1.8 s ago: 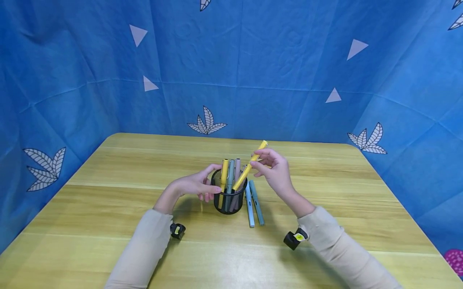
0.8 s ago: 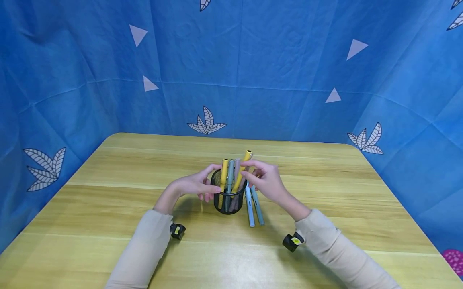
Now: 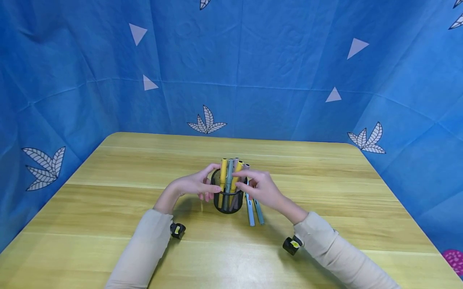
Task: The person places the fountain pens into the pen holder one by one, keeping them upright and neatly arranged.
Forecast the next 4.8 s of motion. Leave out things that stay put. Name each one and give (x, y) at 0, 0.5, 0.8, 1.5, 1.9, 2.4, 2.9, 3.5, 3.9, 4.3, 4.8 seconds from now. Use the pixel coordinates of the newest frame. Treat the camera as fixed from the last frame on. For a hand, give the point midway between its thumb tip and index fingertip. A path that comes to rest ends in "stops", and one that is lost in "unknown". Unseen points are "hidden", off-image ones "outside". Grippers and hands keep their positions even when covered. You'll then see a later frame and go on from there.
right hand: (235, 180) (234, 176) (237, 173) (251, 167) (254, 167) (255, 171) (256, 177) (255, 184) (253, 186) stops

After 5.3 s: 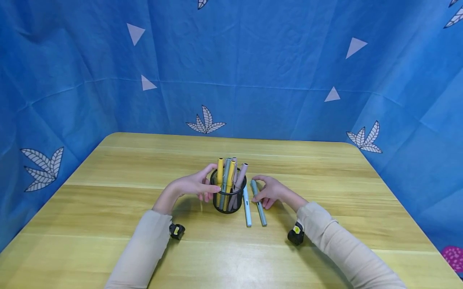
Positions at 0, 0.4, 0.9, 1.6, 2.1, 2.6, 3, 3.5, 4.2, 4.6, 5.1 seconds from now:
grey-green fountain pen: (258, 202) (259, 201) (260, 199) (263, 192) (264, 182) (265, 179) (266, 172) (260, 170) (254, 162) (248, 165) (243, 170)
right hand: (253, 188) (255, 187) (256, 185) (259, 178) (261, 171) (262, 167) (264, 160) (262, 156) (260, 151) (251, 156) (245, 165)

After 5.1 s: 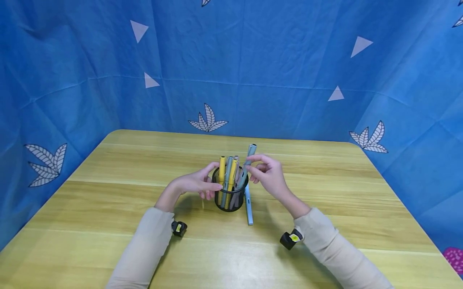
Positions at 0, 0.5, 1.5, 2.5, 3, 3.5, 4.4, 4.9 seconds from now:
grey-green fountain pen: (246, 169) (240, 179) (237, 181) (232, 179) stops
right hand: (248, 164) (241, 172) (240, 172) (240, 162) (251, 158) (253, 164) (250, 179) (249, 184)

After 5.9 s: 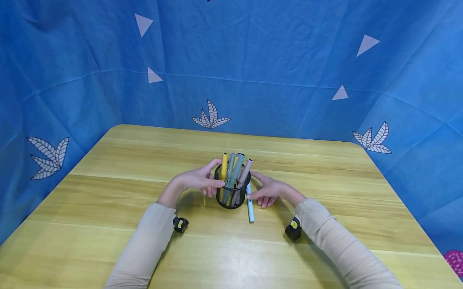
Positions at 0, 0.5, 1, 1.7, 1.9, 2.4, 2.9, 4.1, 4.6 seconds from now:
light blue fountain pen: (250, 200) (251, 201) (254, 202) (256, 196) (257, 193) (260, 182) (263, 170) (264, 156) (259, 158)
right hand: (250, 182) (249, 185) (250, 189) (255, 180) (255, 178) (258, 169) (262, 158) (269, 144) (263, 145)

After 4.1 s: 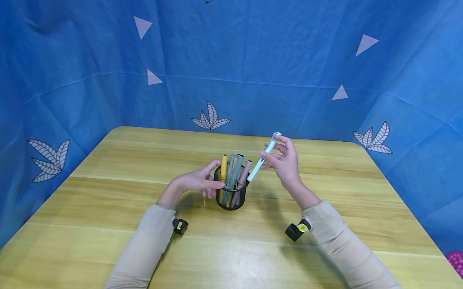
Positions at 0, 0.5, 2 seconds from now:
light blue fountain pen: (263, 157) (258, 159) (247, 175)
right hand: (268, 145) (263, 146) (253, 158)

